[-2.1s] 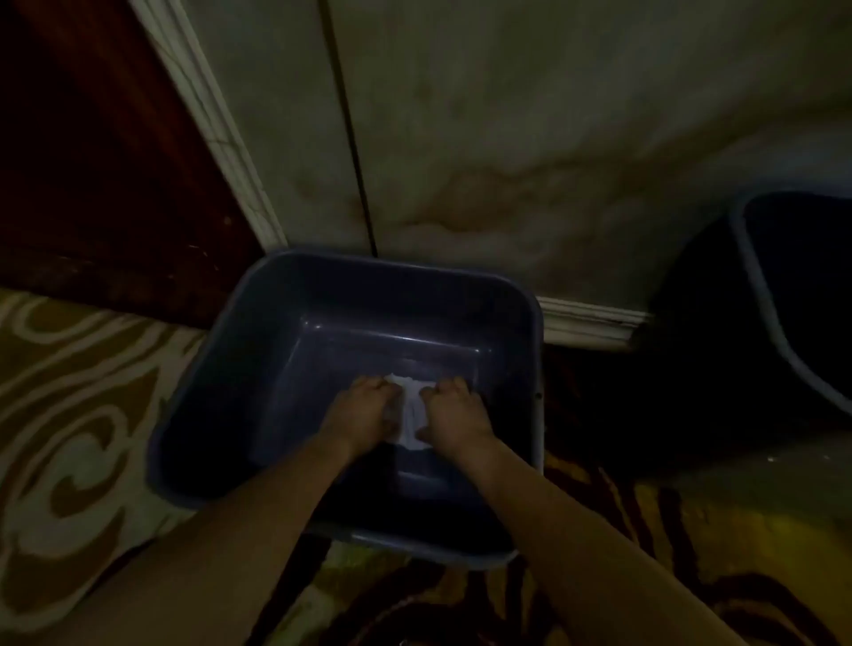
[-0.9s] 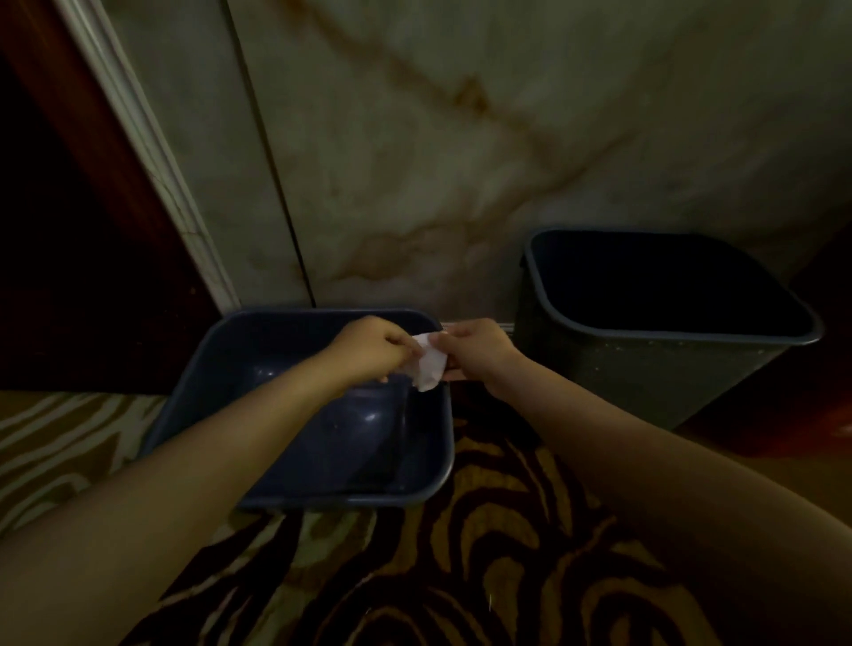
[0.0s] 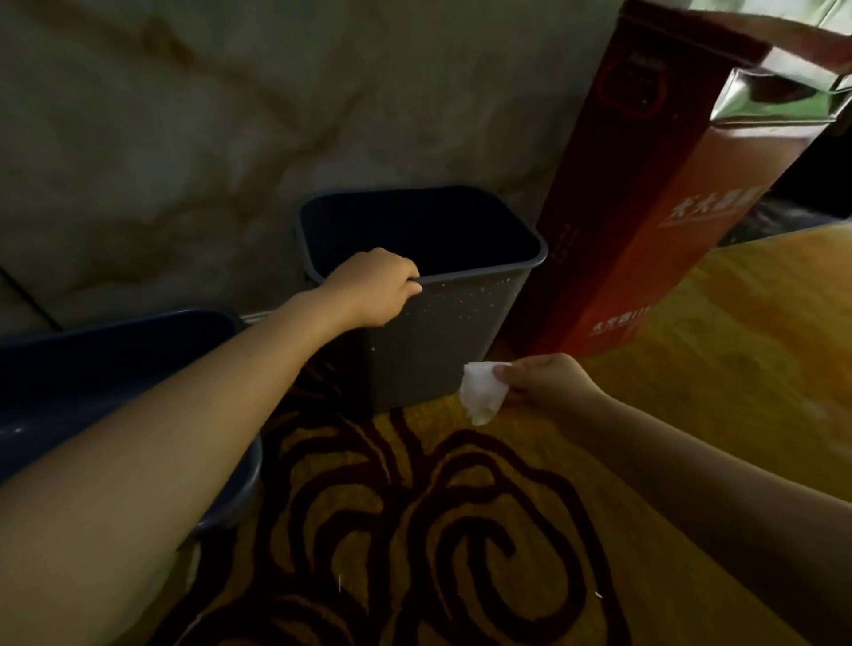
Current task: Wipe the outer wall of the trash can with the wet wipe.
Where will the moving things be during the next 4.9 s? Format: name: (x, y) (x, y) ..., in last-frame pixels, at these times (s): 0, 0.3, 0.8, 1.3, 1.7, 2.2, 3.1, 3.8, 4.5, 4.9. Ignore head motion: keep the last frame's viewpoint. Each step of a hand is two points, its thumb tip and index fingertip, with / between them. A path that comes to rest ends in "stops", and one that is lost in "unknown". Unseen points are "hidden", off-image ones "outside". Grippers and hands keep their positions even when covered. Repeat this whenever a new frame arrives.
white wet wipe: (483, 390) (495, 357) (486, 211) (423, 231) (503, 314) (404, 276) (432, 358) (512, 443) (512, 454) (515, 467)
gray plastic trash can: (419, 300) (413, 325) (447, 387) (419, 371) (428, 378) (432, 372) (405, 362) (391, 360) (387, 356) (377, 360)
left hand: (420, 281)/(415, 289) (412, 250)/(409, 256) (375, 242)/(383, 269) (366, 246)/(366, 275) (390, 267)/(384, 268) (388, 279)/(387, 290) (409, 309)/(423, 327) (395, 318)/(415, 329) (403, 311)/(411, 309) (410, 279)/(411, 300)
right hand: (500, 370)/(495, 377) (514, 326)/(509, 344) (493, 216)/(496, 222) (427, 243)/(424, 237) (506, 320)/(506, 317) (402, 270)/(403, 269) (439, 348)/(435, 346) (526, 434)/(521, 435) (522, 452)/(515, 453) (526, 461)/(523, 461)

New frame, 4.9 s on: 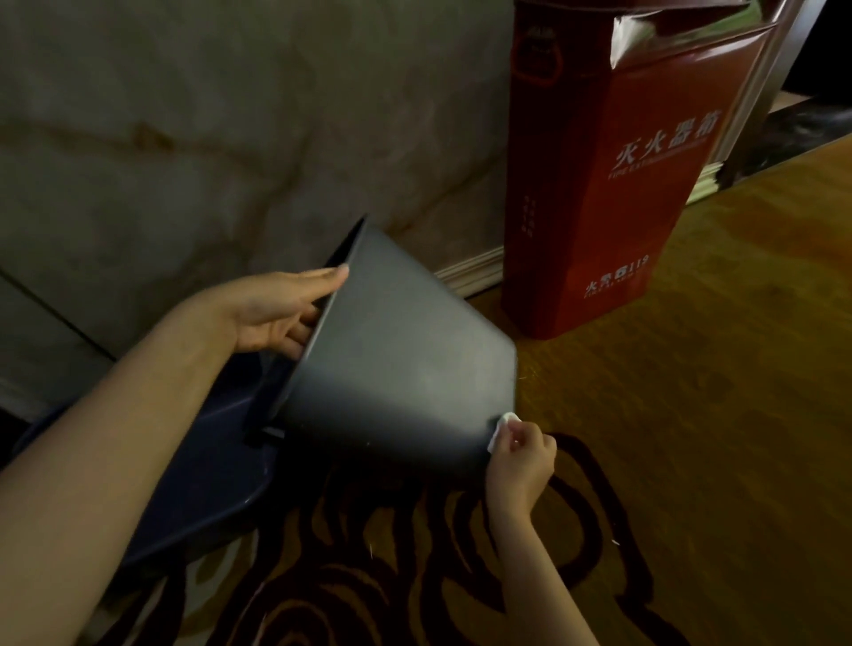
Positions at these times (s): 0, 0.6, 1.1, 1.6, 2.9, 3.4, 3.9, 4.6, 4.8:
white wet wipe: (502, 428) (505, 449) (495, 399) (500, 289) (452, 290) (401, 320) (453, 325) (519, 317) (408, 322)
gray plastic trash can: (393, 357) (408, 351) (405, 346) (413, 349) (424, 314) (449, 355) (447, 355) (457, 354) (464, 352)
left hand: (349, 277)/(362, 294) (395, 248)/(383, 264) (337, 291)/(356, 271) (351, 304)/(365, 271) (358, 240)/(375, 234) (350, 305)/(367, 297) (356, 297)/(371, 289) (364, 292)/(388, 290) (371, 289)/(395, 287)
right hand: (510, 420)/(510, 421) (510, 446)/(508, 446) (501, 395)/(500, 394) (503, 296)/(505, 292) (450, 297)/(452, 289) (400, 336)/(401, 330) (450, 341)/(452, 335) (526, 312)/(526, 305) (412, 319)/(408, 312)

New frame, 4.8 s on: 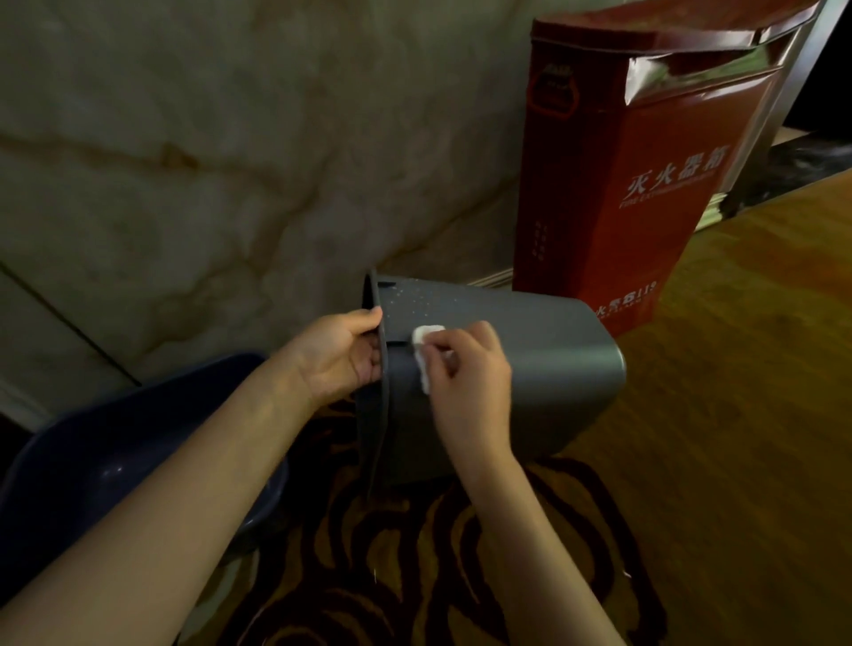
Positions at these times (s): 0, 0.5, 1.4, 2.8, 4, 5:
white wet wipe: (425, 345) (461, 351) (434, 296) (405, 374) (428, 286) (447, 318)
gray plastic trash can: (479, 376) (500, 371) (507, 369) (505, 387) (480, 385) (488, 381)
left hand: (388, 310)/(412, 309) (407, 311)/(422, 316) (414, 312)/(431, 318) (405, 287)/(422, 316) (407, 291)/(438, 311) (426, 279)/(444, 302)
right hand: (429, 341)/(425, 334) (462, 345)/(463, 342) (434, 287)/(432, 284) (415, 385)/(405, 379) (428, 289)/(425, 280) (444, 325)/(445, 323)

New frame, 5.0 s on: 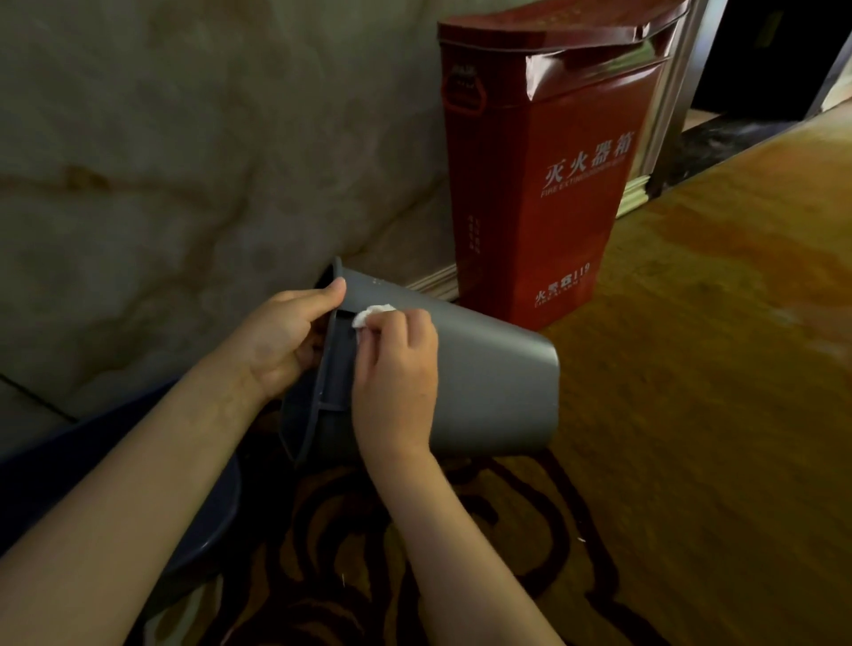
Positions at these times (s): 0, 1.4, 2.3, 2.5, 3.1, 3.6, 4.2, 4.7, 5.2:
white wet wipe: (371, 317) (445, 366) (456, 388) (473, 399) (301, 362) (315, 301) (466, 385) (394, 372) (512, 416)
gray plastic trash can: (419, 373) (405, 407) (373, 376) (366, 381) (371, 385) (365, 389) (363, 379) (370, 383) (375, 382)
left hand: (349, 281)/(367, 302) (312, 305)/(325, 320) (328, 338)/(355, 346) (325, 328)/(341, 342) (300, 338)/(308, 355) (301, 341)/(316, 350) (305, 337)/(322, 341) (306, 336)/(321, 340) (305, 333)/(330, 323)
right hand: (368, 324)/(371, 322) (449, 355)/(450, 349) (461, 382)/(463, 377) (479, 391)/(481, 387) (305, 366)/(301, 362) (315, 299)/(318, 301) (471, 376)/(472, 376) (395, 369)/(397, 366) (518, 413)/(516, 411)

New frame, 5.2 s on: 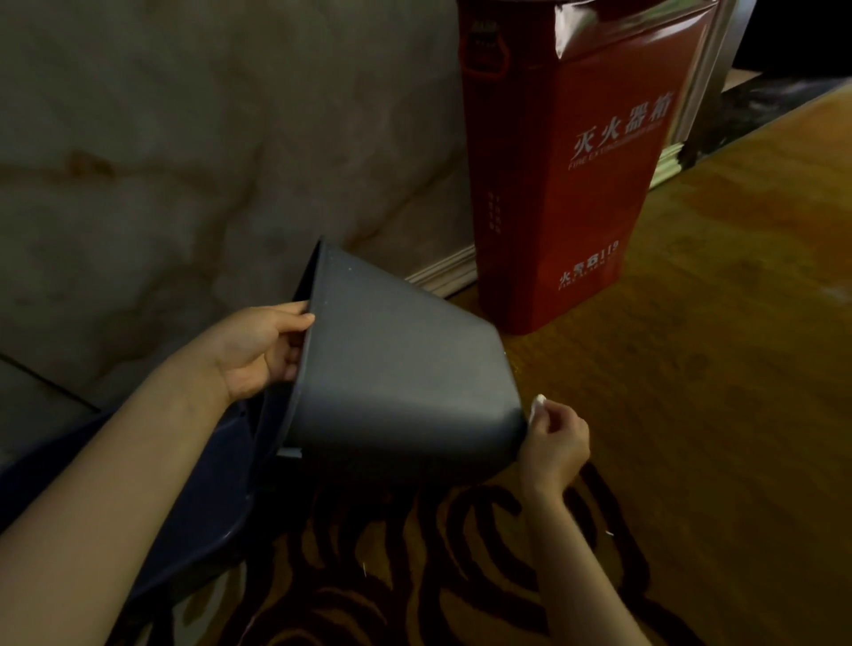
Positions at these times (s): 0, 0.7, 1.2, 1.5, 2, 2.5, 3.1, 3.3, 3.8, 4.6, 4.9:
white wet wipe: (538, 406) (540, 417) (412, 395) (351, 401) (345, 306) (414, 284) (534, 378) (535, 392) (540, 463) (489, 350) (483, 351)
gray plastic trash can: (393, 373) (388, 376) (387, 383) (387, 392) (392, 400) (404, 409) (400, 401) (398, 398) (405, 398) (389, 407) (386, 424)
left hand: (319, 323)/(344, 312) (316, 327)/(337, 317) (300, 283)/(317, 303) (310, 285)/(325, 298) (329, 296)/(352, 308) (340, 315)/(362, 299) (337, 305)/(358, 299) (331, 302)/(354, 297) (332, 303)/(353, 302) (324, 299)/(340, 282) (303, 224)/(328, 286)
right hand: (544, 403)/(542, 401) (548, 413)/(548, 412) (410, 392)/(409, 388) (349, 404)/(349, 403) (348, 309)/(344, 303) (421, 279)/(419, 278) (543, 369)/(538, 369) (543, 379)/(538, 380) (549, 459)/(547, 458) (493, 357)/(489, 351) (486, 350)/(484, 345)

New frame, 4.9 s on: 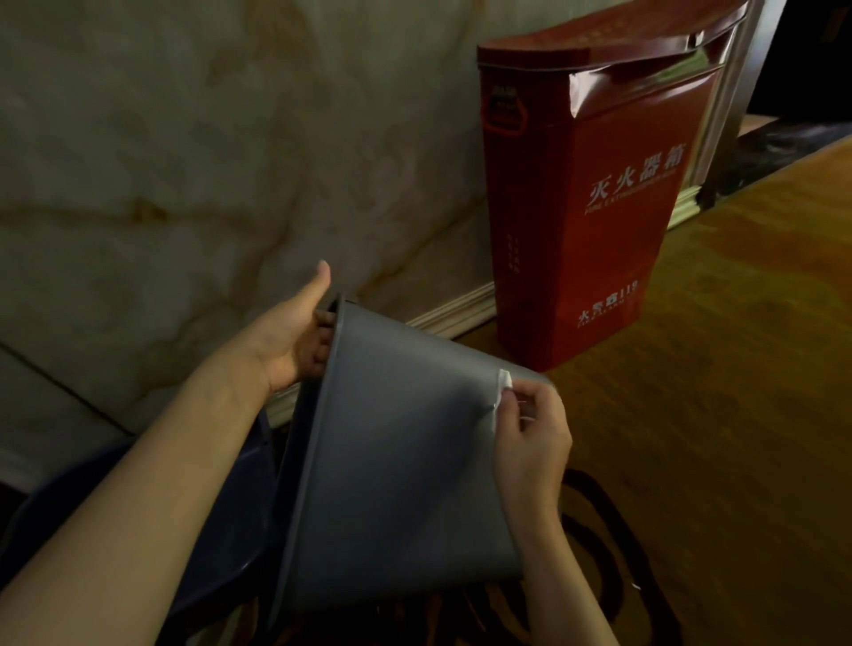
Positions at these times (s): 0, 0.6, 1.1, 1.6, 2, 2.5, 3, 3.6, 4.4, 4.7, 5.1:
white wet wipe: (502, 389) (504, 386) (483, 375) (361, 370) (579, 357) (381, 321) (589, 352) (391, 368) (623, 402) (566, 367) (497, 416)
gray plastic trash can: (406, 459) (442, 395) (443, 404) (453, 404) (454, 399) (481, 396) (475, 392) (474, 399) (460, 401) (423, 380) (406, 394)
left hand: (336, 267)/(355, 323) (353, 286)/(369, 289) (327, 341)/(360, 353) (341, 358)/(374, 366) (355, 346)/(375, 344) (377, 343)/(405, 349) (378, 344)/(400, 345) (378, 339)/(409, 358) (362, 325)/(381, 330) (345, 321)/(369, 336) (319, 283)/(346, 335)
right hand: (505, 389)/(503, 383) (507, 385)/(516, 375) (475, 389)/(479, 380) (374, 378)/(365, 369) (592, 353)/(591, 346) (394, 320)/(382, 309) (598, 347)/(599, 344) (402, 384)/(392, 370) (637, 390)/(632, 394) (569, 371)/(567, 368) (495, 427)/(495, 421)

